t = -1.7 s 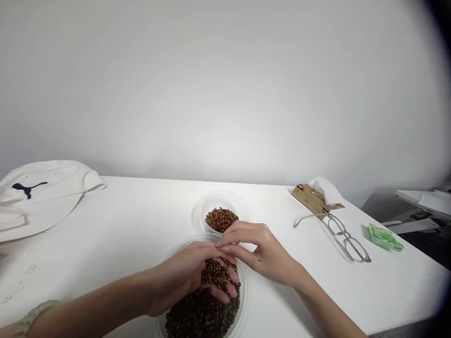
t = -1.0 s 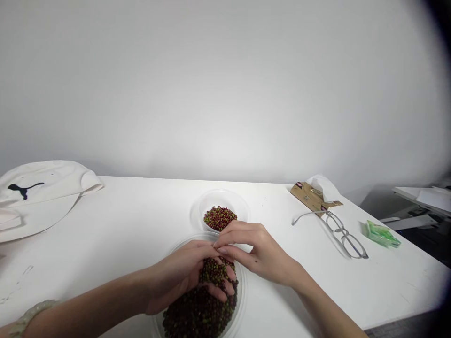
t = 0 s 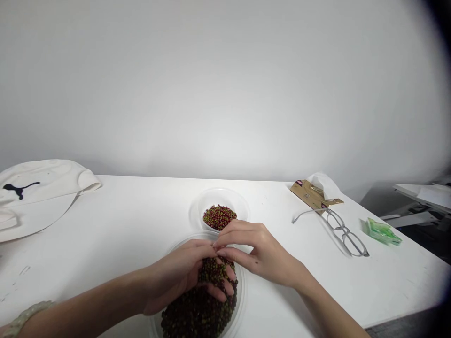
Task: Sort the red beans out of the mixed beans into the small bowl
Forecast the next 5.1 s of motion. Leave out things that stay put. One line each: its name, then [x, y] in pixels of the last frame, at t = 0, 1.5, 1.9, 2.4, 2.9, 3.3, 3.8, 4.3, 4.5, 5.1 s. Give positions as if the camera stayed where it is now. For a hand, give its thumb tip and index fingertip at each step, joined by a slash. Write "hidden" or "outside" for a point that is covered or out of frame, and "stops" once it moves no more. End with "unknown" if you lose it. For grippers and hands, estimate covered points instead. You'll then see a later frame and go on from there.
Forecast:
left hand: [223, 251]/[237, 269] [219, 265]/[233, 272] [219, 265]/[235, 273] [220, 263]/[235, 272] stops
right hand: [223, 252]/[215, 255] [226, 255]/[217, 257] [228, 254]/[219, 257] [226, 256]/[221, 259] stops

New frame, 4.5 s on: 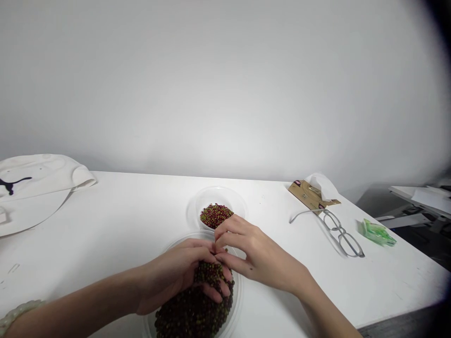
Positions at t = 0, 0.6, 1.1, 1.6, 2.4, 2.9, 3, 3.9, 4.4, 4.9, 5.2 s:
right hand: [223, 256]/[221, 259] [223, 255]/[221, 259] [223, 255]/[220, 259] [222, 257]/[220, 260] [224, 262]/[216, 263] stops

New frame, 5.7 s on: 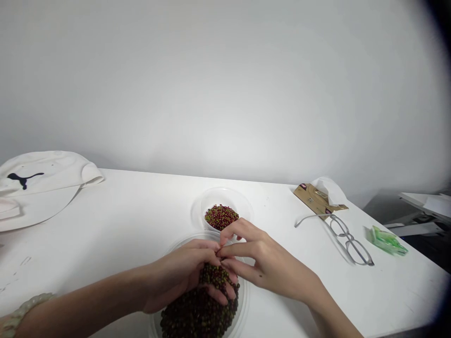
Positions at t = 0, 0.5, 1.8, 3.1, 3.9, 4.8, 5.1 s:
right hand: [229, 263]/[220, 267] [230, 261]/[221, 267] [229, 264]/[223, 268] [236, 240]/[232, 242] [236, 231]/[229, 235] [233, 235]/[224, 238] [232, 237]/[224, 240]

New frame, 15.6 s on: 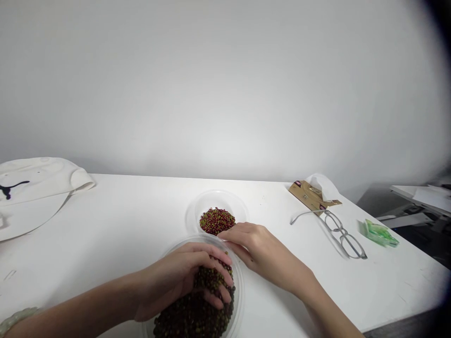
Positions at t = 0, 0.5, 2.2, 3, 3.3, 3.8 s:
left hand: [222, 268]/[232, 264] [221, 268]/[232, 264] outside/[225, 325] [217, 257]/[233, 275] [218, 259]/[234, 274] [223, 264]/[238, 279]
right hand: [228, 243]/[220, 248] [230, 246]/[218, 244] [224, 252]/[212, 249] [226, 254]/[216, 251] [214, 289]/[210, 289] [235, 227]/[231, 228]

